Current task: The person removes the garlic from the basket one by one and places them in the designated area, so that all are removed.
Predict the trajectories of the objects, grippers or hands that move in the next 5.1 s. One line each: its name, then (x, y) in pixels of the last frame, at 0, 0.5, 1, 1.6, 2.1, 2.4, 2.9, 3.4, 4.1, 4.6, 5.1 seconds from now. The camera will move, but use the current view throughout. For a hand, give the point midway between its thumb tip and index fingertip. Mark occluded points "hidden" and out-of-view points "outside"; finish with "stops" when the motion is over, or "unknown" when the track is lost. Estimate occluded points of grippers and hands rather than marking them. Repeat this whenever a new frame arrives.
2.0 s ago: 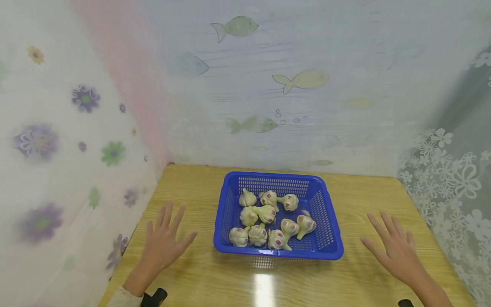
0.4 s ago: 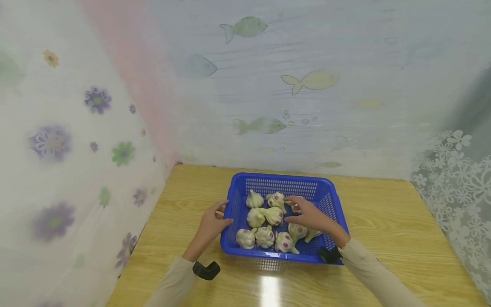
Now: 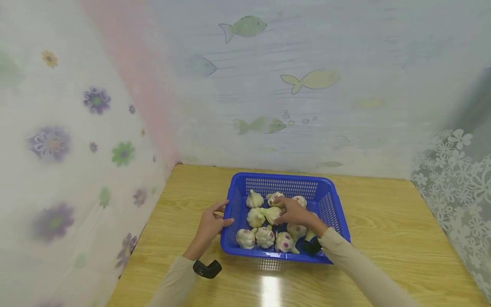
white garlic bulb: (272, 215) (271, 214) (280, 206) (298, 196) (316, 197) (325, 194) (340, 194) (352, 195) (349, 201) stops
right hand: (271, 211) (268, 212) (276, 207) (296, 197) (312, 196) (322, 194) (338, 193) (350, 195) (350, 199) (347, 203) (348, 204)

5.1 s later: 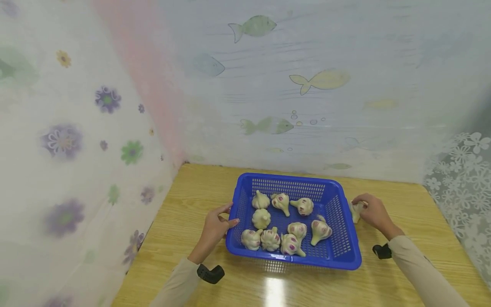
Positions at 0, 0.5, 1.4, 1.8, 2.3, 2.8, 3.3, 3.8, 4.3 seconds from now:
white garlic bulb: (321, 230) (321, 230) (321, 230) (321, 230) (319, 230) (313, 227) (312, 226) (314, 221) (319, 217)
right hand: (356, 207) (353, 202) (337, 197) (325, 206) (314, 221) (307, 224) (305, 223) (305, 218) (315, 211)

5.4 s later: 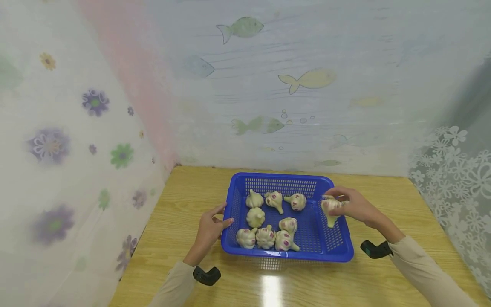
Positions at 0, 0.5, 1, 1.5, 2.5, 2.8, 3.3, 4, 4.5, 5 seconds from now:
white garlic bulb: (331, 209) (341, 207) (352, 206) (361, 206) (369, 207) stops
right hand: (324, 203) (334, 199) (344, 199) (351, 199) (360, 200) (362, 202) (364, 202) (363, 200) (366, 196) (350, 189)

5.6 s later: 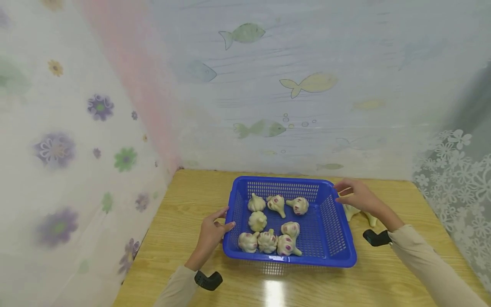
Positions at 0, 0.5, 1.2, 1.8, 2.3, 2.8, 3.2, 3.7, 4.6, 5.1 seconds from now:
white garlic bulb: (299, 206) (299, 206) (299, 206) (298, 205) (298, 205) (301, 200) (304, 199) (309, 197) (322, 197) (333, 198)
right hand: (332, 194) (320, 197) (304, 201) (297, 202) (296, 203) (298, 198) (301, 195) (306, 193) (319, 192) (330, 193)

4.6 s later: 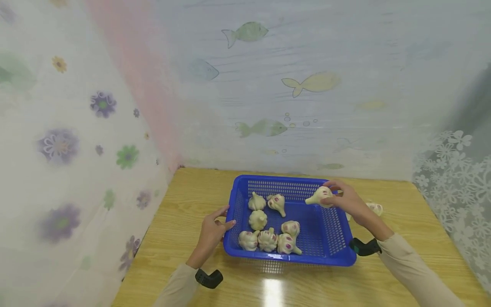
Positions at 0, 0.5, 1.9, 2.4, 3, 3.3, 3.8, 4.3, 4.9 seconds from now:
white garlic bulb: (322, 196) (334, 197) (362, 202) (373, 203) (384, 203) (387, 207) (391, 213) stops
right hand: (320, 192) (331, 192) (359, 194) (368, 195) (379, 197) (382, 202) (386, 206) unknown

